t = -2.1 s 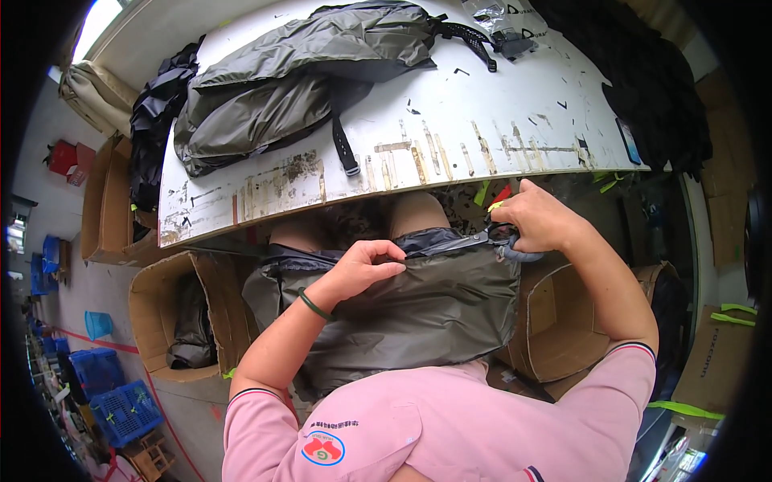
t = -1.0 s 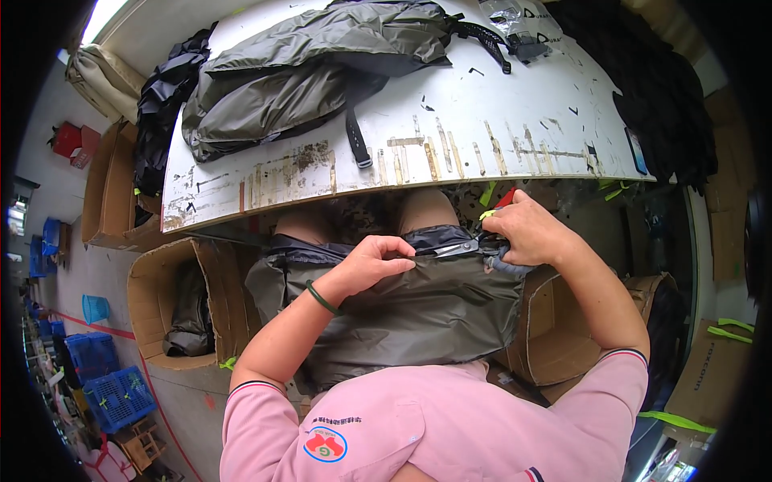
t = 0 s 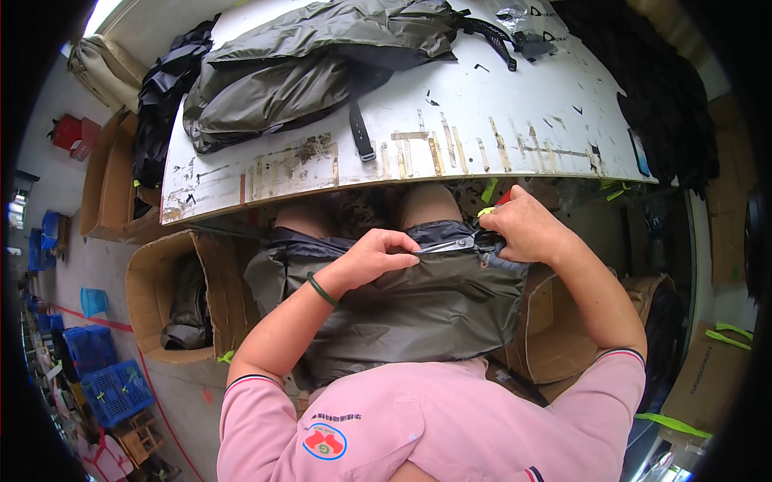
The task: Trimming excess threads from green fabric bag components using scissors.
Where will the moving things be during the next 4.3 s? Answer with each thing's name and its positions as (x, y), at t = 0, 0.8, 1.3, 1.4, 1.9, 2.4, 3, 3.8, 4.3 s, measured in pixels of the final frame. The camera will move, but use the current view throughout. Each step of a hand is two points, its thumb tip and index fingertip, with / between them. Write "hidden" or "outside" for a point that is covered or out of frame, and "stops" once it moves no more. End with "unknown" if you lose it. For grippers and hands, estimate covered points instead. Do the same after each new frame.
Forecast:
scissors with gray wrapped handles: (470, 242) (497, 224) (369, 236) (353, 237) (326, 243) (329, 242) (439, 203) (435, 96) (414, 43)
olive green fabric bag: (401, 307) (396, 287) (386, 298) (384, 298) (382, 301) (382, 301) (402, 290) (207, 294) (187, 304)
left hand: (416, 261)/(419, 257) (298, 258)/(287, 252) (295, 268)/(281, 266) (296, 270)/(280, 267) (290, 266)/(282, 261) (290, 269)/(287, 260) (285, 242)/(285, 242) (78, 357)/(80, 351) (156, 206)/(145, 185)
right hand: (501, 250)/(503, 236) (515, 235)/(511, 222) (398, 242)/(389, 222) (386, 240)/(375, 221) (349, 256)/(347, 230) (349, 262)/(356, 231) (440, 223)/(452, 206) (420, 110)/(437, 95) (416, 63)/(422, 50)

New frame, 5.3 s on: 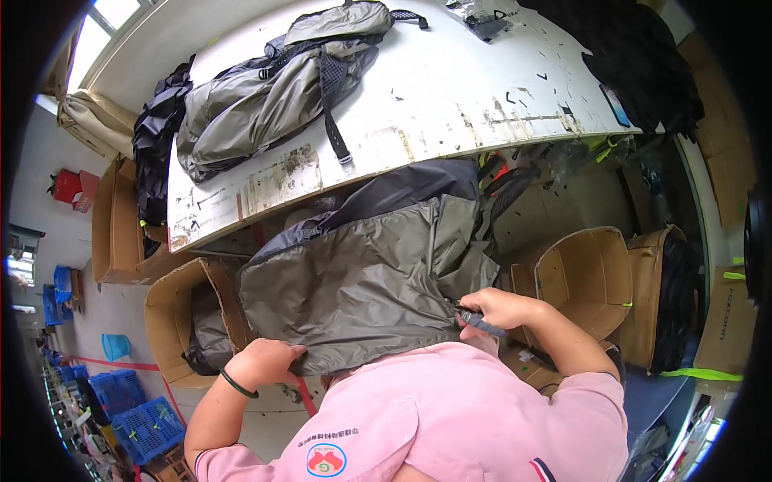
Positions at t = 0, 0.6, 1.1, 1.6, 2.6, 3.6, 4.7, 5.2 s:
scissors with gray wrapped handles: (463, 315) (460, 195) (463, 180) (368, 223) (379, 228) (313, 257) (174, 130) (386, 223)
olive green fabric bag: (368, 280) (377, 285) (371, 283) (372, 300) (365, 299) (353, 308) (291, 245) (199, 106)
left hand: (297, 372)/(300, 354) (315, 256)/(304, 239) (304, 269)/(296, 255) (313, 273)/(306, 257) (287, 268)/(274, 246) (292, 295)/(288, 279) (375, 368)/(373, 351) (195, 230)/(193, 213)
right hand: (465, 339)/(472, 323) (453, 213)/(458, 203) (461, 200)/(471, 188) (390, 245)/(392, 213) (397, 231)/(388, 221) (338, 280)/(338, 242) (187, 186)/(198, 172) unknown

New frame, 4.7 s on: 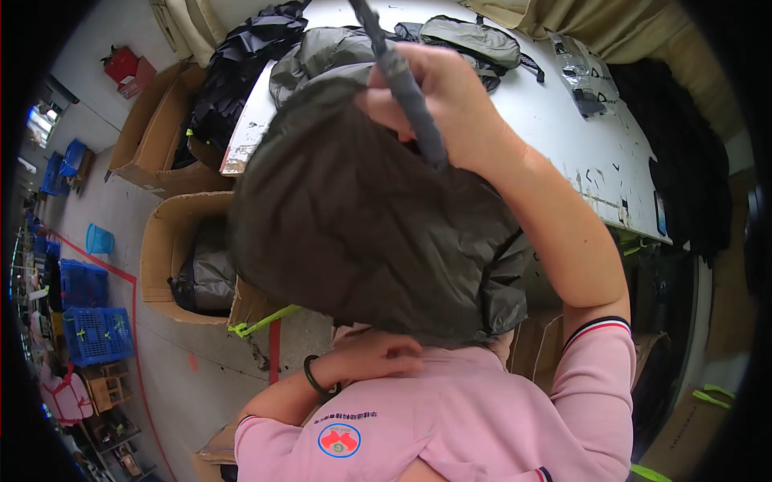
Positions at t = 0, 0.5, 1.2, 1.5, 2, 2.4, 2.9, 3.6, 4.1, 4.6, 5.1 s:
scissors with gray wrapped handles: (380, 42) (507, 238) (545, 341) (519, 355) (574, 319) (560, 275) (568, 270) (537, 262) (533, 262) stops
olive green fabric bag: (374, 217) (513, 59) (431, 297) (462, 297) (482, 305) (491, 307) (468, 303) (458, 305) stops
left hand: (415, 365)/(412, 348) (313, 154)/(309, 136) (289, 272)/(293, 234) (499, 245)/(499, 224) (522, 266)/(531, 262) (516, 276)/(529, 264) (478, 261)/(477, 254) (482, 264)/(478, 261) (482, 269)/(485, 256) (481, 267)/(487, 252) (482, 268)/(489, 250)

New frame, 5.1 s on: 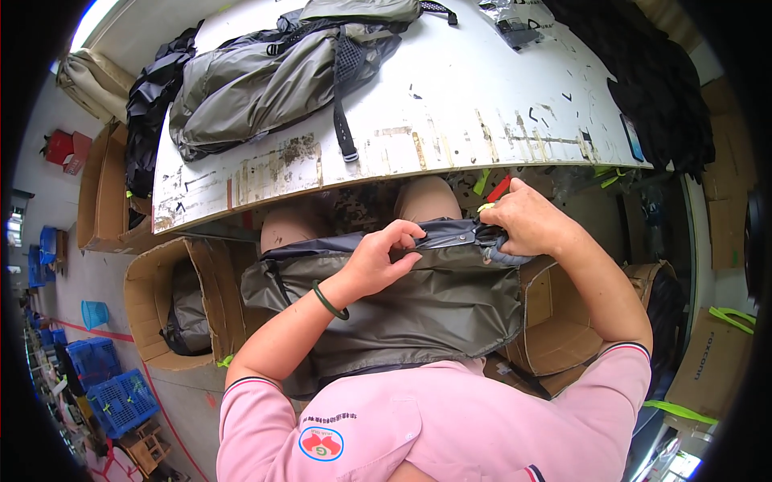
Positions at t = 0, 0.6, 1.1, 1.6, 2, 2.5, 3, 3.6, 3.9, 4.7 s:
scissors with gray wrapped handles: (472, 236) (474, 226) (401, 230) (389, 232) (418, 221) (364, 237) (322, 246) stops
olive green fabric bag: (396, 307) (386, 304) (381, 303) (374, 303) (365, 301) (356, 306) (351, 310) stops
left hand: (416, 260)/(418, 238) (335, 246)/(331, 237) (339, 236)/(337, 239) (336, 234)/(336, 237) (273, 261)/(267, 255) (282, 277)/(279, 270) stops
right hand: (502, 246)/(503, 231) (505, 236)/(504, 224) (432, 237)/(429, 220) (412, 250)/(419, 224) (443, 232)/(438, 221) (396, 238)/(383, 222) (353, 250)/(340, 230) (355, 251)/(342, 231) (350, 254)/(337, 234) (352, 256)/(340, 237)

